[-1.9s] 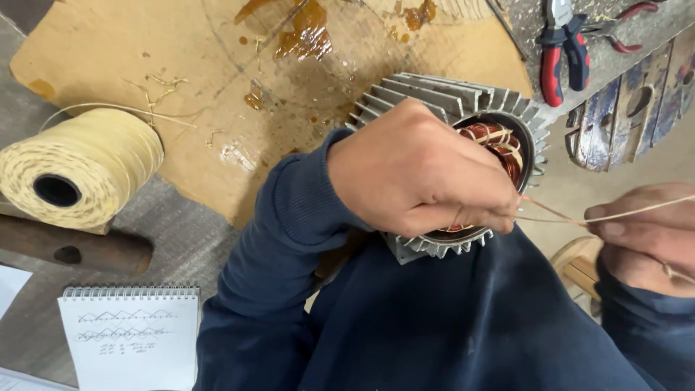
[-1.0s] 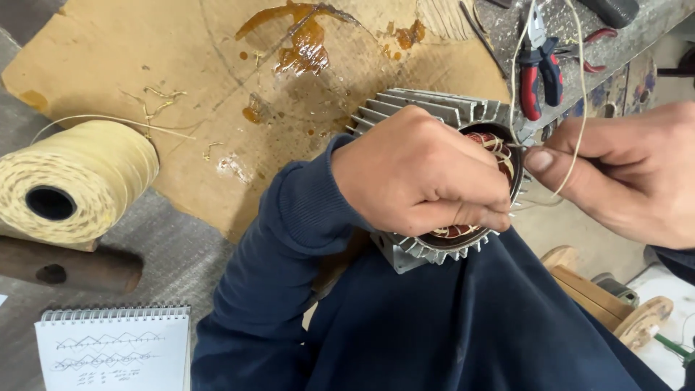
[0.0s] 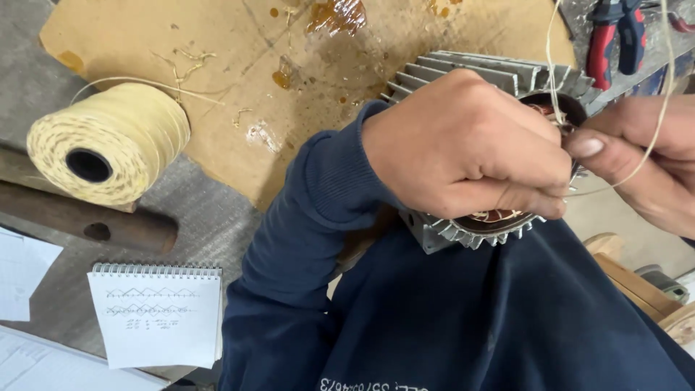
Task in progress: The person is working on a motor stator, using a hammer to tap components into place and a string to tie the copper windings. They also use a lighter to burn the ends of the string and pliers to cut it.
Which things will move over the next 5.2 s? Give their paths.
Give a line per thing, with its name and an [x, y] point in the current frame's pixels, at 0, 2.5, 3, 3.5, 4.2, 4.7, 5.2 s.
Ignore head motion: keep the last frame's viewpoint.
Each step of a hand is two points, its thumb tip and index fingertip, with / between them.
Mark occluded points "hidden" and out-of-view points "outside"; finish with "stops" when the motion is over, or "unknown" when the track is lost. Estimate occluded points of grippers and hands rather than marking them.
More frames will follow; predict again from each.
finned motor stator with copper windings: [489, 147] [521, 146] [465, 135] [478, 139] [478, 139] [493, 139] [491, 130]
length of cream lacing string: [665, 98] hidden outside outside outside [608, 143] [643, 132]
left hand: [567, 211]/[535, 200] [621, 161]/[604, 170] [539, 144]/[540, 143] [626, 140]/[587, 157] [687, 159]/[623, 186] [559, 125]/[641, 70] [556, 131]/[619, 68]

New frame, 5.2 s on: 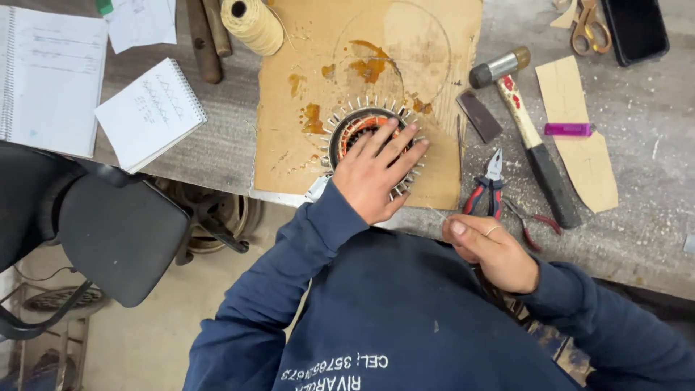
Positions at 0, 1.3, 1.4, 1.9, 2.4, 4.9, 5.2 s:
finned motor stator with copper windings: [371, 144] [364, 101] [366, 104] [364, 97] [357, 95] [356, 32] [353, 44]
length of cream lacing string: [437, 213] [404, 180] [404, 176] [459, 199] [451, 263] [437, 102] [473, 191]
left hand: [406, 193]/[425, 141] [374, 157]/[365, 124] [375, 158]/[363, 126] [383, 151]/[361, 130] [384, 135]/[357, 131] [363, 41]/[363, 65] [361, 50]/[361, 70]
right hand: [452, 221]/[451, 248] [417, 206]/[406, 219] [414, 200]/[403, 204] [444, 277]/[426, 259] [509, 334]/[508, 333] [416, 106]/[416, 144] [436, 247]/[441, 264]

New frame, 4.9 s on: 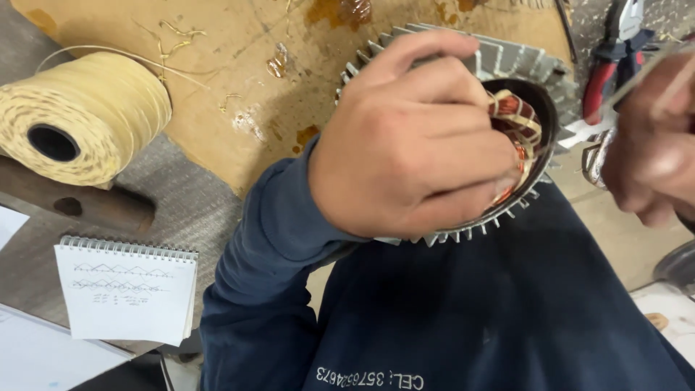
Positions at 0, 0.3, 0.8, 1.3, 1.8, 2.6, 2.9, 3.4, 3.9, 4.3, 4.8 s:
finned motor stator with copper windings: [462, 130] [473, 174] [387, 145] [366, 83] [382, 62] [443, 185] [492, 229] [447, 235] [383, 171] [378, 144] [376, 137]
length of cream lacing string: [630, 87] [597, 83] [621, 124] [689, 214] [625, 158] [586, 92] [533, 94] [663, 102] [619, 96] [651, 189] hidden
copper wire lacing needle: hidden [571, 202] [567, 206] [551, 205] [559, 196] [553, 190] [545, 199] [540, 199] [533, 193] hidden hidden
left hand: [512, 161]/[492, 165] [506, 169]/[491, 171] [479, 165]/[468, 177] [472, 149]/[466, 172] [479, 148]/[469, 171] [500, 166]/[469, 174] [509, 180]/[476, 189] [501, 185]/[470, 187] [493, 169]/[477, 165] [489, 151]/[482, 170] [491, 155]/[492, 168]
right hand: [610, 139]/[624, 192] [596, 201]/[601, 207] [632, 188]/[609, 195] [650, 220]/[652, 204] [667, 161]/[588, 209] [671, 135]/[650, 140] [615, 111]/[594, 143] [625, 150]/[634, 154] [660, 177]/[615, 190] [612, 211]/[623, 186] [628, 139]/[571, 193]

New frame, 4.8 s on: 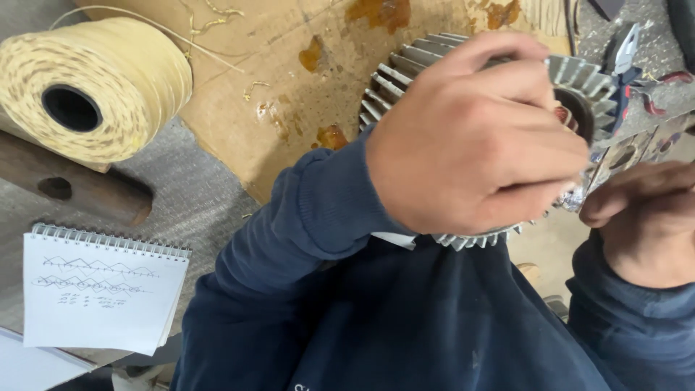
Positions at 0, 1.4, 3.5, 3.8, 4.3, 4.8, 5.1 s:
finned motor stator with copper windings: [486, 130] [561, 203] [519, 175] [514, 168] [514, 168] [514, 168] [495, 152]
length of cream lacing string: hidden outside hidden outside [592, 298] [661, 212] [678, 313]
left hand: [572, 159]/[560, 173] [587, 268]/[561, 265] [581, 216]/[581, 183] [666, 228]/[601, 242] [650, 237]/[603, 234] [665, 233]/[645, 211] [590, 230]/[544, 174]
right hand: [652, 159]/[585, 206] [580, 186]/[549, 175] unknown

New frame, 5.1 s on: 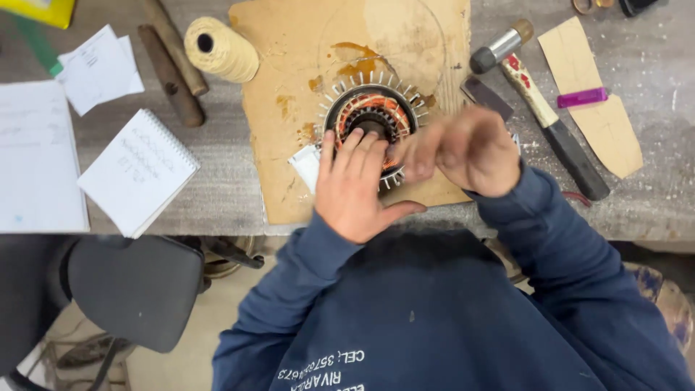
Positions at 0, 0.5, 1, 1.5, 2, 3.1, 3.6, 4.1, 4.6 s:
finned motor stator with copper windings: [369, 128] [367, 127] [371, 129] [376, 129] [376, 130] [379, 130] [378, 113] [365, 76] [369, 88]
length of cream lacing string: [393, 174] [434, 200] [436, 236] [450, 240] [446, 241] [432, 209] [414, 198] [494, 238] [468, 200]
copper wire lacing needle: hidden hidden hidden hidden hidden [429, 267] [454, 259] [435, 244] [419, 199]
left hand: [425, 209]/[387, 141] [417, 171]/[383, 145] [420, 180]/[384, 153] [423, 183]/[388, 157] [421, 176]/[388, 155] [403, 179]/[407, 179] [380, 122]/[378, 139] [379, 97]/[370, 115] [379, 115]/[382, 134]
right hand: [494, 144]/[448, 163] [467, 187]/[464, 215] [465, 288]/[459, 300] [469, 306]/[467, 304] [459, 313]/[484, 304] [483, 313]/[458, 300] [460, 268]/[458, 260] [465, 269]/[467, 266] [476, 189]/[466, 208]

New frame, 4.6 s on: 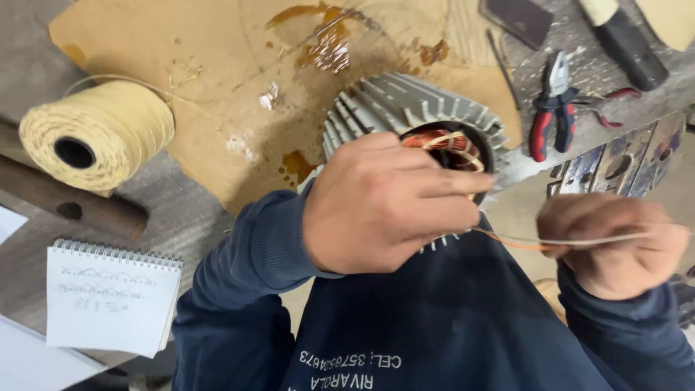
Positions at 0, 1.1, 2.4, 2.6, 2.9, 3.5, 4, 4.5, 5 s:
finned motor stator with copper windings: [418, 154] [444, 167] [423, 168] [418, 164] [415, 161] [408, 142] [402, 135] [404, 136] [408, 155]
length of cream lacing string: [592, 240] [598, 243] [592, 161] [582, 167] [589, 168] [569, 193] [554, 234] [591, 264] [492, 287]
copper wire lacing needle: [510, 241] [477, 210] [513, 231] [507, 230] [494, 223] [502, 219] [498, 226] hidden hidden
left hand: [454, 196]/[462, 213] [470, 186]/[459, 200] [461, 193]/[449, 203] [458, 192]/[447, 203] [462, 193]/[444, 200] [429, 184]/[439, 197] [436, 182]/[442, 198] [437, 183]/[447, 198] [428, 205]/[438, 230]
right hand: [615, 240]/[580, 238] [492, 257]/[482, 245] [575, 242]/[549, 244] [560, 235]/[542, 240] [533, 225]/[524, 234] [558, 231]/[543, 237] [519, 244]/[514, 230] [492, 239]/[486, 224] [490, 216]/[483, 211]

